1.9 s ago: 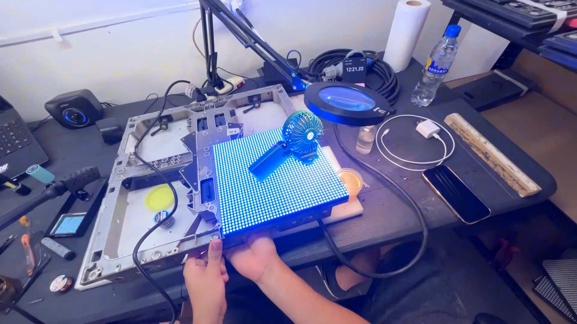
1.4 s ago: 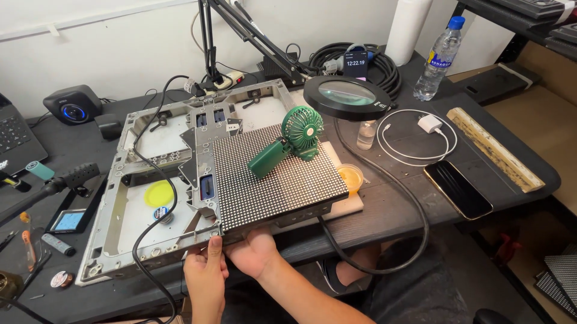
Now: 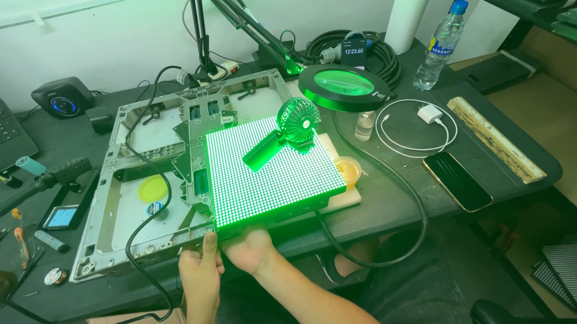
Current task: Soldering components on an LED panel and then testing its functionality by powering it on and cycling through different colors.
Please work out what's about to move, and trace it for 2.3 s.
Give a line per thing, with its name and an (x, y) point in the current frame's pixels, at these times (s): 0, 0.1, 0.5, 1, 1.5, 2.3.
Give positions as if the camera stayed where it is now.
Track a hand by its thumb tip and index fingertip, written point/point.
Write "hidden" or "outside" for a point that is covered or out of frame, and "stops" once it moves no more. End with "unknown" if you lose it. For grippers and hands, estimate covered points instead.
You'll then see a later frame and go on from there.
green handheld fan: (290, 131) (290, 131) (290, 131) (296, 133) (293, 129) (299, 123)
left hand: (210, 230)/(220, 264) (210, 229)/(223, 265) (250, 221)/(228, 219) (311, 153)/(283, 114) (300, 147)/(283, 125) (310, 143)/(290, 121)
right hand: (231, 206)/(221, 203) (231, 207)/(222, 204) (231, 213)/(225, 207) (241, 215)/(234, 210) (242, 215)/(236, 211) (244, 212)/(233, 210)

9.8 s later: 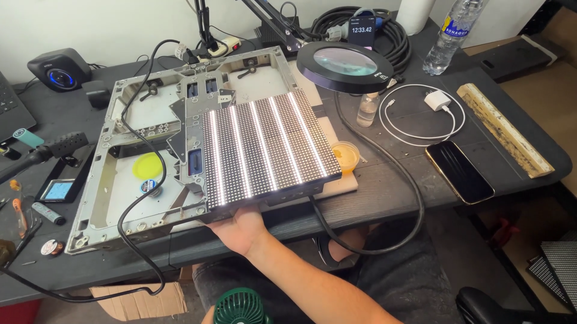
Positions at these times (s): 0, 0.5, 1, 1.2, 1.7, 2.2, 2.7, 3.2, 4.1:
green handheld fan: hidden hidden hidden (231, 170) (266, 118) stops
right hand: (227, 188)/(204, 180) (231, 185)/(205, 181) (229, 183)/(193, 189) (231, 187)/(205, 188) (230, 192)/(222, 183) (228, 191)/(222, 184) (228, 188)/(218, 182) stops

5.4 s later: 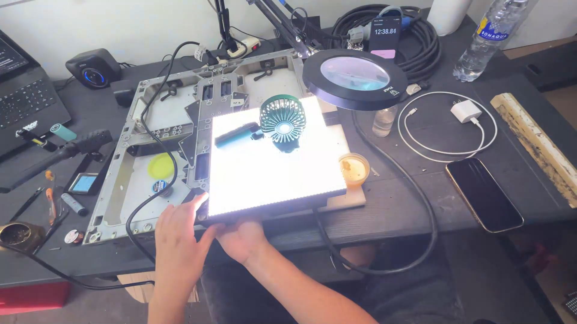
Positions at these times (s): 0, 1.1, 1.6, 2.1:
left hand: (218, 225)/(204, 196) (219, 225)/(207, 194) (214, 228)/(201, 192) (173, 235)/(164, 225)
right hand: (230, 209)/(220, 196) (235, 191)/(221, 190) (239, 215)/(227, 209) (263, 261)/(253, 268)

